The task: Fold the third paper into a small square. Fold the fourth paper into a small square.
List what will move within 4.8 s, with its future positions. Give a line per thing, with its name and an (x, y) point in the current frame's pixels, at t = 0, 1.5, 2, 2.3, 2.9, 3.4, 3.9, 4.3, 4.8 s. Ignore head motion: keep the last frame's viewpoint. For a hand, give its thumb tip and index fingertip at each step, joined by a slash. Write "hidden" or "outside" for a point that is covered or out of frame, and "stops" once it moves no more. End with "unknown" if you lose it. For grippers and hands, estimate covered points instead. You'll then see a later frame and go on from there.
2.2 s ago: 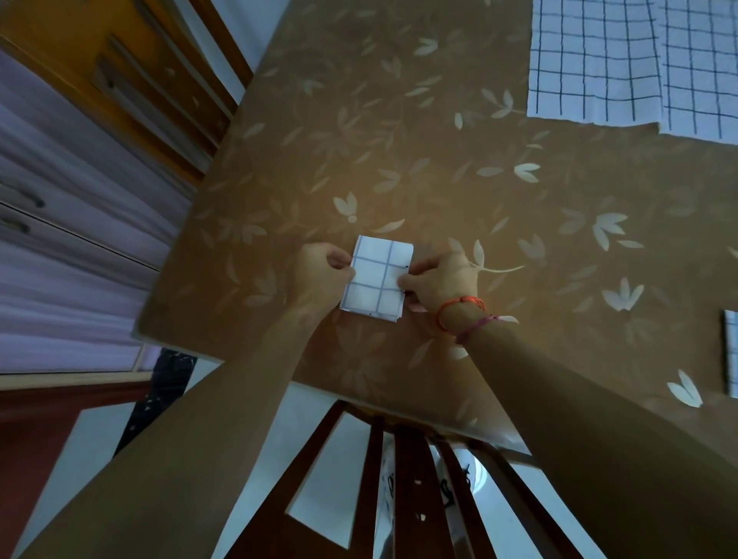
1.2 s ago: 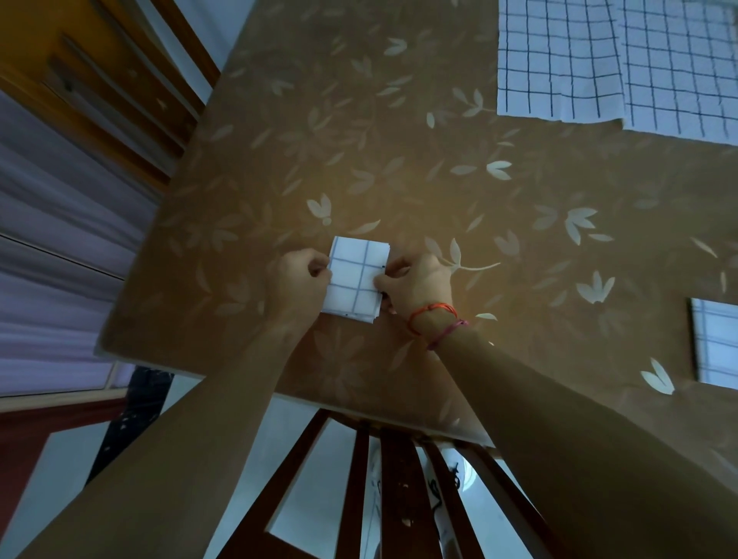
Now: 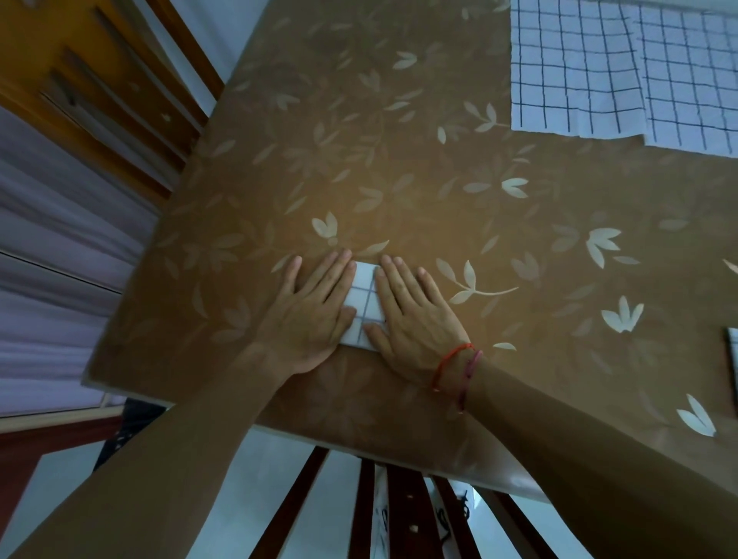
left hand: (349, 303)/(346, 263) (324, 287)/(321, 286) unknown
right hand: (370, 320)/(387, 272) (407, 300)/(408, 311) (396, 303)/(395, 305) (392, 303)/(393, 305) (395, 299)/(397, 298) (408, 299)/(410, 304) (585, 301)/(573, 309) outside outside

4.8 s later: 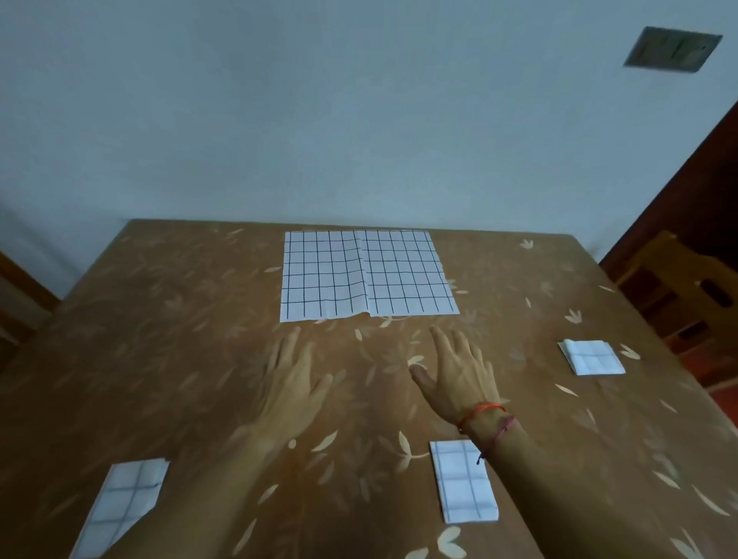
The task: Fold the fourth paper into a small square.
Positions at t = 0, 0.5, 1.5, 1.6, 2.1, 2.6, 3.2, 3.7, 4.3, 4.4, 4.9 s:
white grid-patterned paper: (364, 273) (364, 273) (366, 287) (366, 294) (342, 314) (325, 347) (304, 390) (285, 417) (306, 467) (305, 473) (309, 450)
left hand: (331, 370)/(314, 340) (347, 329)/(329, 306) (358, 308)/(358, 304) (357, 315)/(359, 310) (309, 352)/(311, 335) (340, 424)/(339, 379) (287, 463)/(290, 468) (181, 500)/(184, 505) (167, 475)/(166, 478) (175, 462)/(172, 474) (222, 420)/(214, 410)
right hand: (412, 365)/(436, 326) (403, 327)/(418, 301) (376, 329)/(397, 299) (386, 333)/(401, 302) (431, 381)/(436, 370) (380, 400)/(376, 409) (378, 466)/(372, 439) (415, 484)/(414, 483) (397, 447)/(416, 448) (395, 461)/(413, 452) (387, 426)/(394, 425)

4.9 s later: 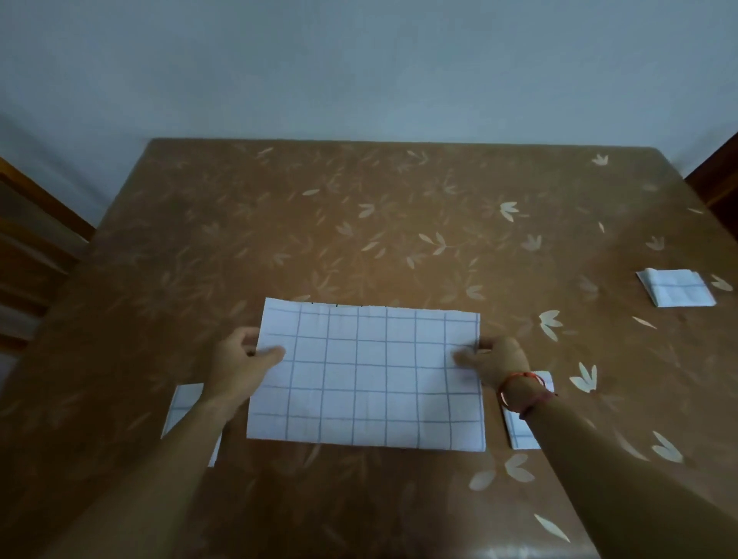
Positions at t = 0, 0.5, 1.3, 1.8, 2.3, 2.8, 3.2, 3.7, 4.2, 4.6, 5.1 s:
left hand: (283, 345)/(272, 335) (280, 375)/(266, 355) (280, 374)/(275, 364) (332, 402)/(331, 373) (329, 407)/(330, 371) (321, 459)/(318, 425) (301, 469)/(287, 426) (297, 472)/(288, 419) (323, 452)/(312, 419) (429, 465)/(422, 439) (413, 445)/(397, 408)
right hand: (451, 355)/(457, 354) (451, 348)/(461, 337) (453, 342)/(464, 324) (424, 352)/(434, 317) (326, 472)/(340, 422) (326, 468)/(338, 423) (329, 478)/(347, 424) (438, 505)/(470, 495) (469, 520)/(465, 456) (487, 437)/(488, 441) (453, 429)/(461, 433)

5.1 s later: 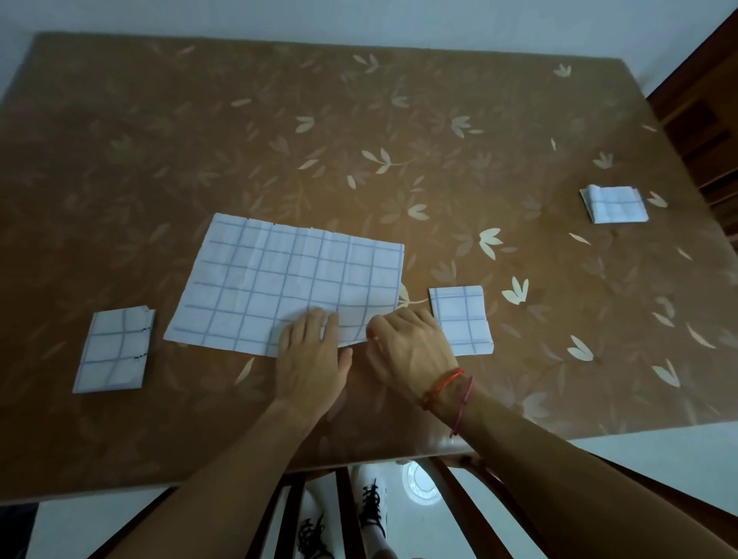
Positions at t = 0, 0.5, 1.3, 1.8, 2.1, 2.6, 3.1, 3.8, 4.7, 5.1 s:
white grid-patterned paper: (291, 286) (306, 311) (310, 360) (316, 354) (313, 347) (324, 340) (323, 333) (327, 338) stops
left hand: (345, 358)/(330, 326) (316, 377)/(342, 355) (236, 408)/(252, 385) (237, 376)/(240, 387) (239, 359)/(227, 384) (250, 341)/(247, 357) (247, 349)/(243, 341) (252, 347)/(248, 346) (273, 336)/(272, 307) (272, 338)/(270, 308)
right hand: (377, 338)/(385, 342) (408, 366)/(393, 335) (366, 376)/(369, 363) (383, 364)/(394, 372) (376, 352)/(381, 353) (379, 354)/(387, 364) (378, 322)/(391, 331) (378, 344)/(394, 354) stops

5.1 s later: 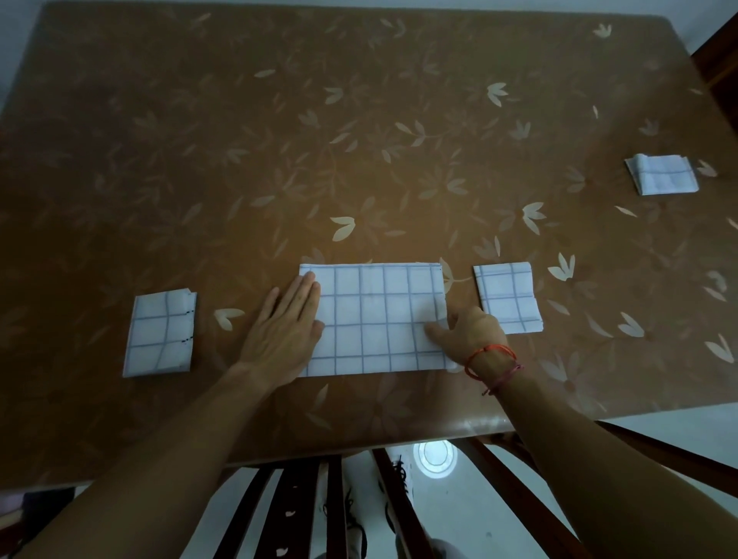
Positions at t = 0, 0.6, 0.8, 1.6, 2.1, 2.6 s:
left hand: (319, 318)/(312, 289) (321, 319)/(315, 280) (320, 312)/(316, 272) (312, 346)/(312, 300) (313, 360)/(315, 317) (313, 362)/(317, 316)
right hand: (428, 323)/(450, 335) (323, 397)/(342, 344) (321, 399)/(342, 343) (316, 404)/(340, 344) (310, 410)/(332, 352) (369, 416)/(401, 359)

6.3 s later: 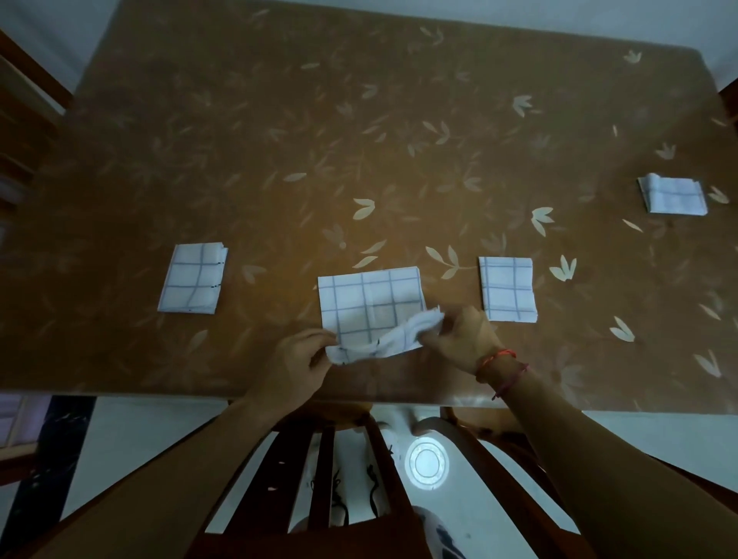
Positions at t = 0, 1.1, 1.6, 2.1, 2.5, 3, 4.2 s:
white grid-patterned paper: (375, 316) (374, 306) (373, 305) (375, 305) (374, 305) (383, 303) (372, 306)
left hand: (326, 354)/(336, 342) (324, 310)/(319, 309) (324, 306)/(317, 298) (339, 318)/(337, 291) (337, 320)/(334, 289) (333, 319)/(333, 286) (342, 315)/(338, 284)
right hand: (436, 335)/(451, 343) (408, 299)/(424, 307) (402, 292)/(413, 284) (405, 286)/(414, 283) (407, 290)/(421, 296) (335, 322)/(340, 289) (401, 294)/(408, 266)

